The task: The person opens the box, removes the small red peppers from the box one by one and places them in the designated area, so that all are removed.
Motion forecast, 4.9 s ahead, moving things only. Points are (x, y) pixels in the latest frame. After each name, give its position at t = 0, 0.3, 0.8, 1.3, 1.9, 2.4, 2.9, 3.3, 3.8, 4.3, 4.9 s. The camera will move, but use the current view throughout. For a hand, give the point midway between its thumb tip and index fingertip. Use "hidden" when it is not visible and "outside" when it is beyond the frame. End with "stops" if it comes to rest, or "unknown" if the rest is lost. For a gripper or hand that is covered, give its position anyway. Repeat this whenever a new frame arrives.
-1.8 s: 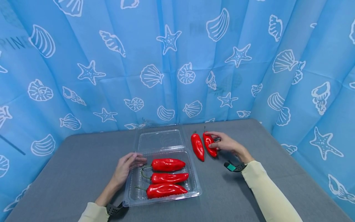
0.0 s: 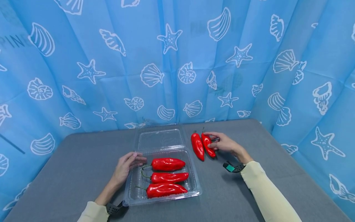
right hand: (210, 141) (210, 140) (211, 138) (206, 137) (199, 140) (192, 147) (184, 156) (174, 163) (169, 169) (168, 177) (166, 181)

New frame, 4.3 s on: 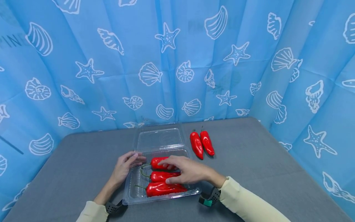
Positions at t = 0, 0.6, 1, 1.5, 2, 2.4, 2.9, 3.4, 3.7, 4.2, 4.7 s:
red pepper: (167, 177) (167, 176) (168, 177) (167, 176) (167, 167) (168, 164) (170, 162) (173, 158) (179, 151) (193, 139) (205, 133)
red pepper: (165, 189) (165, 189) (165, 189) (165, 189) (166, 181) stops
right hand: (167, 174) (165, 179) (165, 180) (165, 178) (164, 167) (166, 165) (168, 163) (172, 157) (178, 149) (192, 135) (205, 129)

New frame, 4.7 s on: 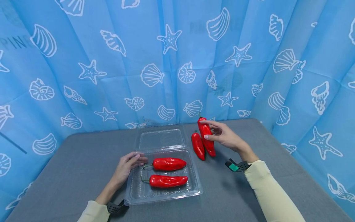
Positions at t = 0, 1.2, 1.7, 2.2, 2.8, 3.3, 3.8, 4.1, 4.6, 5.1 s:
red pepper: (206, 134) (221, 144) (222, 145) (222, 145) (221, 145) stops
right hand: (206, 130) (219, 139) (219, 139) (221, 137) (222, 136) (223, 134) (219, 132) (214, 134) (204, 138) (194, 144)

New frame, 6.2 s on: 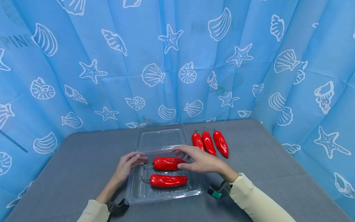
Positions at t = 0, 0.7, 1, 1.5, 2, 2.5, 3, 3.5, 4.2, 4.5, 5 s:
red pepper: (168, 181) (168, 181) (167, 182) (169, 183) (170, 183) (171, 180) (171, 173) (176, 163) (188, 148) (195, 142) (206, 136)
right hand: (178, 160) (168, 182) (168, 186) (170, 188) (172, 189) (170, 187) (169, 177) (173, 164) (186, 148) (194, 140) (205, 132)

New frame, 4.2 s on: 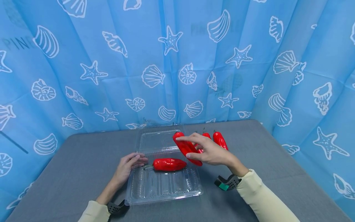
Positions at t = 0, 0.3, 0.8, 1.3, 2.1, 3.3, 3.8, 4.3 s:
red pepper: (188, 149) (195, 142) (206, 137) (217, 133) (231, 136) (233, 143) stops
right hand: (186, 148) (194, 140) (205, 133) (215, 129) (231, 132) (233, 139) stops

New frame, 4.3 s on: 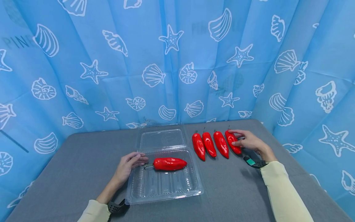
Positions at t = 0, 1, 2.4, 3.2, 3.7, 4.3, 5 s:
right hand: (234, 138) (233, 137) (232, 135) (223, 133) (215, 134) (202, 142) (188, 149)

